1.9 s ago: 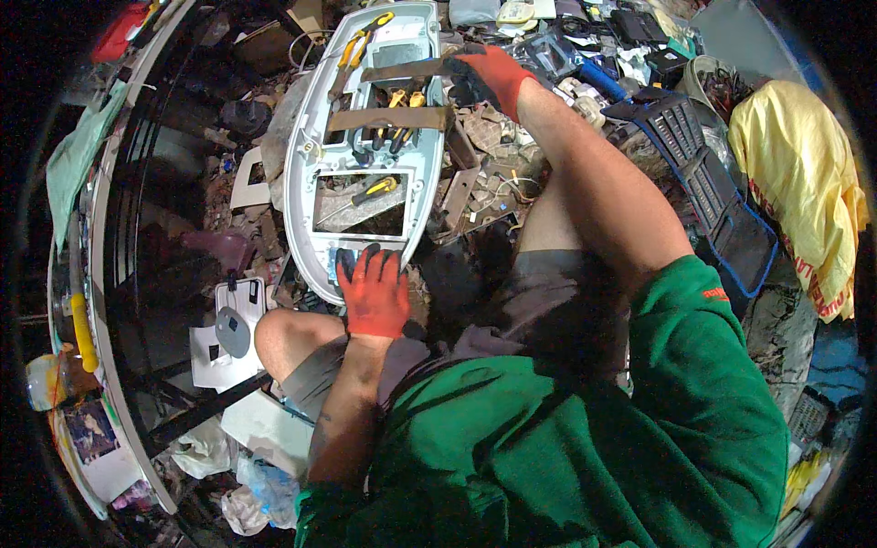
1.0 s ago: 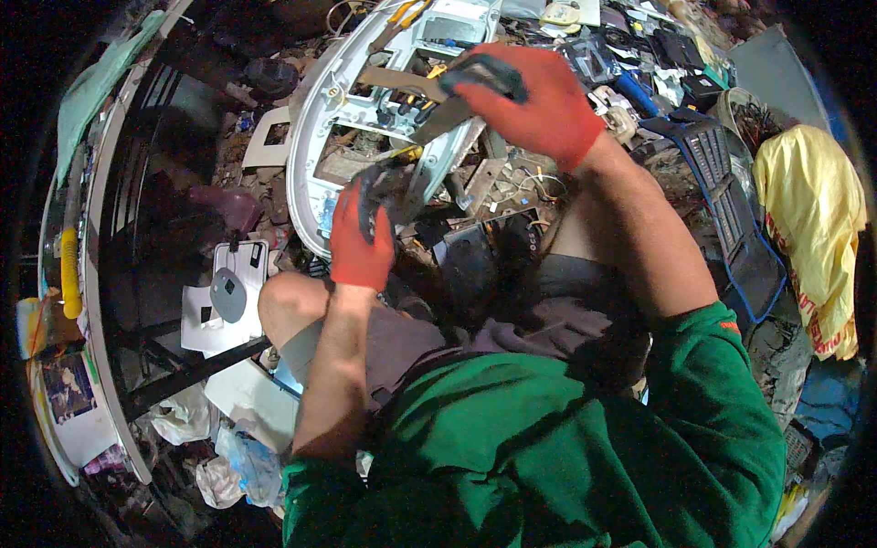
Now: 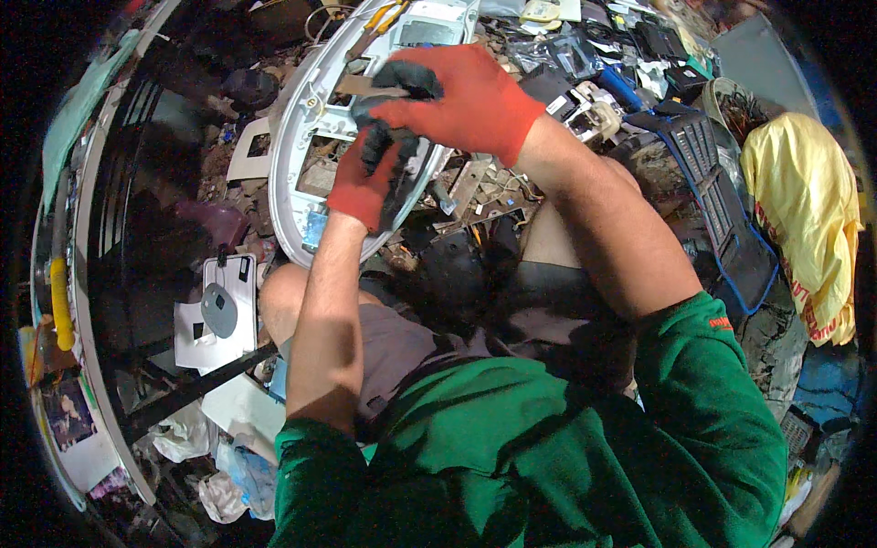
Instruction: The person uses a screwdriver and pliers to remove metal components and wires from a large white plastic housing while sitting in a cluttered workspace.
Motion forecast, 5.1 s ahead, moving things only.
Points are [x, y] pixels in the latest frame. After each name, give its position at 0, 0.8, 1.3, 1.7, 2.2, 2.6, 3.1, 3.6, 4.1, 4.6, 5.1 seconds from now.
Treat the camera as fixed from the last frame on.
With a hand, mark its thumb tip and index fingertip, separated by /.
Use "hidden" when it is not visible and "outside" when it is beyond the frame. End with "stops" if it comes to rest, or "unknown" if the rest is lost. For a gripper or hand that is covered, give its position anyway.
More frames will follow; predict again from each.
long rusty metal file: [370, 110] [364, 128] [344, 158] [347, 137] [326, 145] [352, 134] [373, 119] [440, 116] [337, 126] [327, 149] [330, 158]
wide rusty flat metal blade: [362, 86] [362, 86] [385, 86] [457, 51] [563, 184] [537, 198] [498, 174] [313, 93] hidden [486, 145] [482, 163]
left hand: [404, 147]/[392, 118] [414, 132]/[398, 117] [394, 158]/[407, 141] [404, 136]/[405, 126] [362, 133]/[378, 128] [405, 130]/[362, 138] [436, 134]/[388, 124] [460, 132]/[415, 113] [367, 124]/[354, 121] [360, 139]/[359, 138] [374, 148]/[352, 155]
right hand: [388, 103]/[389, 81] [468, 119]/[484, 97] [436, 118]/[427, 81] [480, 104]/[474, 87] [548, 253]/[534, 220] [532, 263]/[529, 218] [543, 246]/[546, 200] [637, 147]/[593, 73] [587, 113]/[588, 52] [529, 219]/[529, 193] [528, 239]/[539, 203]

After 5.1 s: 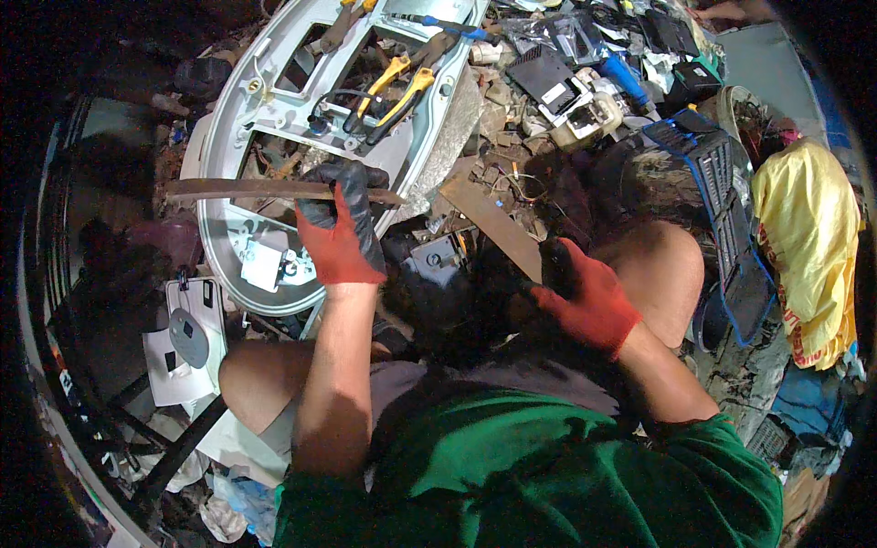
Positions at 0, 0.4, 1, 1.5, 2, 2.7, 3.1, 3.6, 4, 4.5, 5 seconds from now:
long rusty metal file: [281, 190] [279, 202] [276, 214] [308, 153] [312, 143] [327, 138] [418, 163] [466, 159] [508, 146] [543, 191] [562, 211]
wide rusty flat metal blade: [499, 230] [493, 227] [485, 234] [587, 176] hidden hidden hidden hidden hidden hidden hidden
left hand: [337, 177]/[308, 176] [326, 193]/[319, 181] [351, 192]/[319, 190] [352, 160]/[321, 155] [359, 151]/[336, 147] [380, 162]/[366, 148] [431, 173]/[413, 144] [437, 189]/[427, 151] [431, 190]/[395, 146] [414, 174]/[388, 154] [418, 168]/[400, 147]
right hand: [536, 293]/[549, 243] [533, 294]/[542, 241] [521, 296]/[544, 235] [588, 213]/[586, 178] [601, 261]/[617, 235] [554, 275]/[563, 264] [631, 247]/[630, 241] [472, 202]/[482, 148] [499, 162]/[497, 138] [593, 146]/[554, 137] [576, 154]/[544, 168]

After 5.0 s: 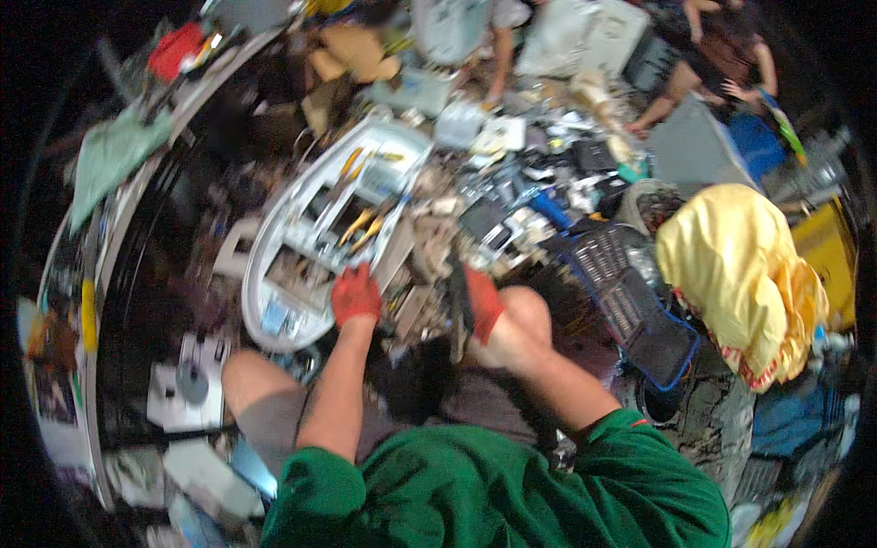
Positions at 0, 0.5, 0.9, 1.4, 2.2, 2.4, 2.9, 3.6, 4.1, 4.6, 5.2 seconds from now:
long rusty metal file: [458, 301] [468, 293] [467, 287] [458, 232] [457, 227] [450, 227] [385, 227] [400, 220] [397, 218] [399, 217] [396, 206]
large white oval plastic housing: [336, 230] [336, 230] [336, 230] [340, 245] [331, 251] [335, 251] [333, 250] [341, 243] stops
blue and black screwdriver: [391, 197] [391, 197] [391, 197] [409, 214] [404, 221] [395, 233] [349, 269] [362, 258] [360, 257] [374, 254] [377, 245]
left hand: [376, 281]/[367, 267] [371, 285]/[365, 269] [370, 303]/[364, 288] [368, 325]/[356, 295] [282, 303]/[278, 276] [305, 286]/[302, 255] [325, 270]/[316, 250] [337, 268]/[324, 255] stops
right hand: [461, 263]/[446, 276] [453, 271]/[450, 271] [455, 265]/[456, 261] [437, 213]/[452, 199] [444, 212]/[446, 214] [434, 214]/[436, 216] [378, 251]/[385, 238] [392, 244]/[400, 233] [391, 243]/[398, 232] [392, 240]/[399, 231] [396, 230]/[404, 230]

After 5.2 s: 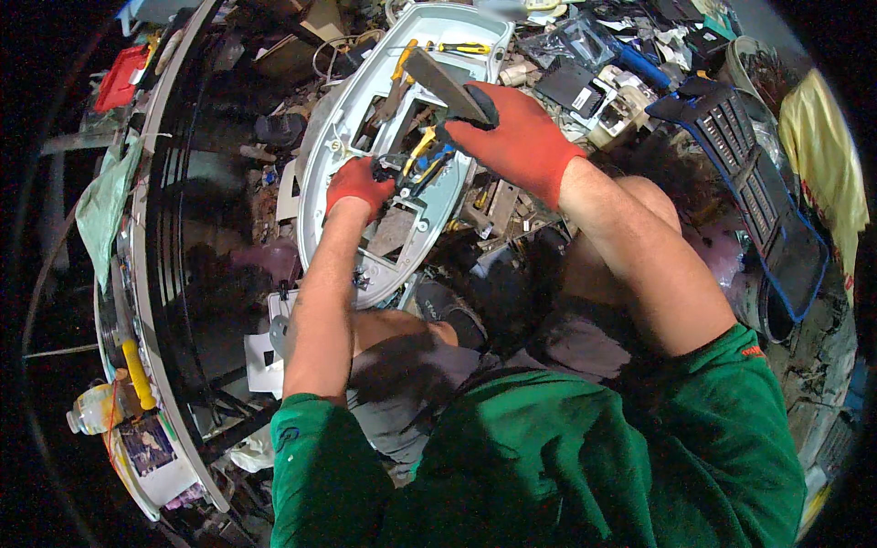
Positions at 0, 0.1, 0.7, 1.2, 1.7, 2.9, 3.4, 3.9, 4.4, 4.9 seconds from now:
long rusty metal file: [451, 90] [460, 89] [507, 108] [530, 100] [519, 98] [510, 101] [515, 93] [527, 96] [523, 98] [501, 109]
blue and black screwdriver: [432, 158] [437, 150] [444, 115] [495, 71] [487, 50] stops
left hand: [399, 179]/[383, 169] [403, 176]/[383, 170] [401, 179]/[376, 172] [405, 175]/[380, 167] [405, 179]/[384, 169] [397, 178]/[376, 169] [380, 190]/[365, 165] [391, 193]/[372, 156] stops
right hand: [462, 122]/[474, 119] [461, 123]/[473, 118] [484, 96]/[485, 95] [513, 77]/[518, 74] [505, 90]/[521, 79] [492, 81]/[498, 70] [493, 76]/[496, 67] [506, 71]/[509, 60] [489, 78]/[490, 73] [476, 91]/[477, 86]

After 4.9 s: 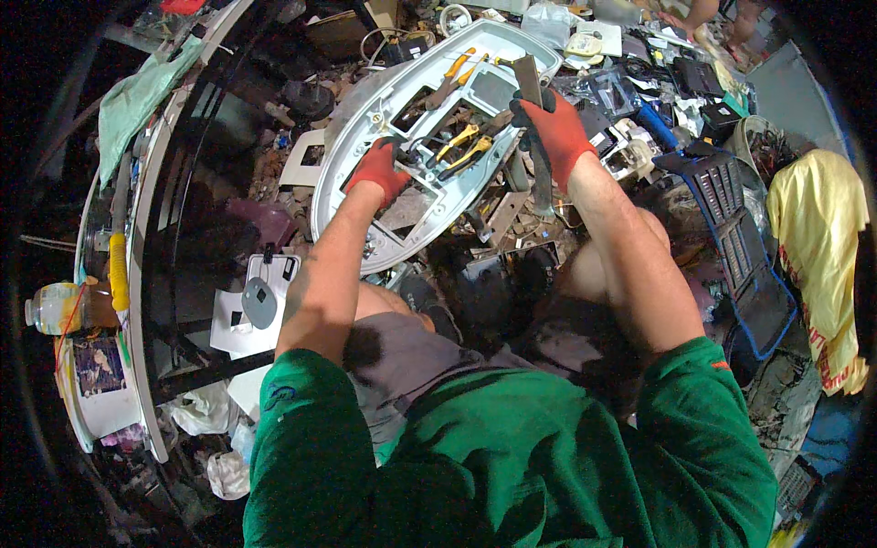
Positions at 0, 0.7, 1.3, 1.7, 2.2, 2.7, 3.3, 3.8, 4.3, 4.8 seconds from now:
long rusty metal file: [536, 123] [532, 118] [549, 121] [547, 120] [558, 117] [565, 117] [556, 62] [571, 107] [535, 120] [501, 108]
large white oval plastic housing: [425, 142] [419, 143] [427, 139] [426, 140] [434, 139] [430, 140] [409, 130] [432, 127] stops
left hand: [407, 174]/[396, 145] [407, 177]/[392, 147] [413, 177]/[400, 147] [411, 172]/[394, 143] [425, 168]/[402, 148] [422, 167]/[400, 150] [417, 171]/[394, 154] [427, 166]/[406, 139] stops
right hand: [520, 103]/[519, 100] [520, 99]/[519, 98] [524, 98]/[523, 95] [525, 98]/[525, 96] [532, 96]/[533, 94] [527, 94]/[526, 91] [513, 103]/[522, 96] [509, 119]/[510, 106] [497, 141]/[510, 105] [476, 147]/[476, 117]

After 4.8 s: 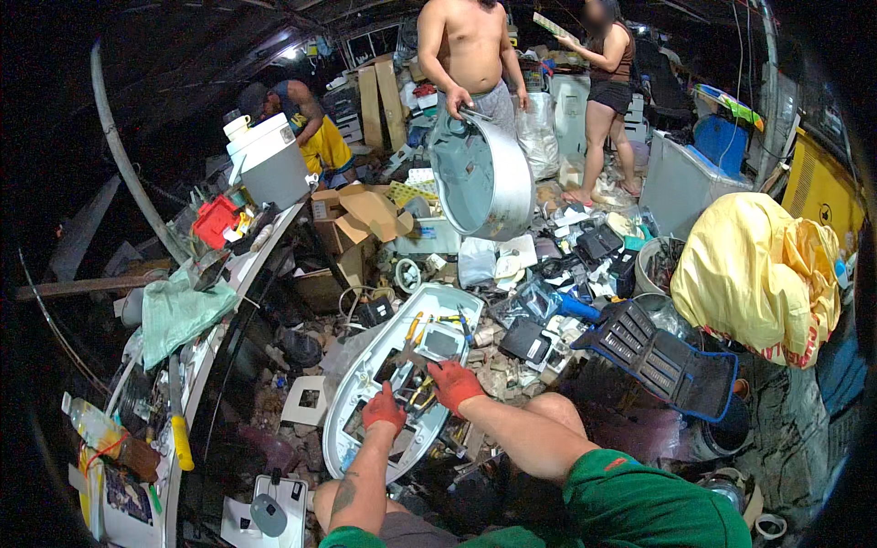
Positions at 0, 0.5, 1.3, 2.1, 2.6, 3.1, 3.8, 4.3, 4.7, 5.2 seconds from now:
right hand: [434, 389]/[430, 367] [424, 375]/[427, 349] [452, 259]/[446, 240] [499, 221]/[491, 202] [438, 393]/[437, 373] [428, 407]/[426, 391] [430, 405]/[428, 392] [433, 402]/[431, 388] stops

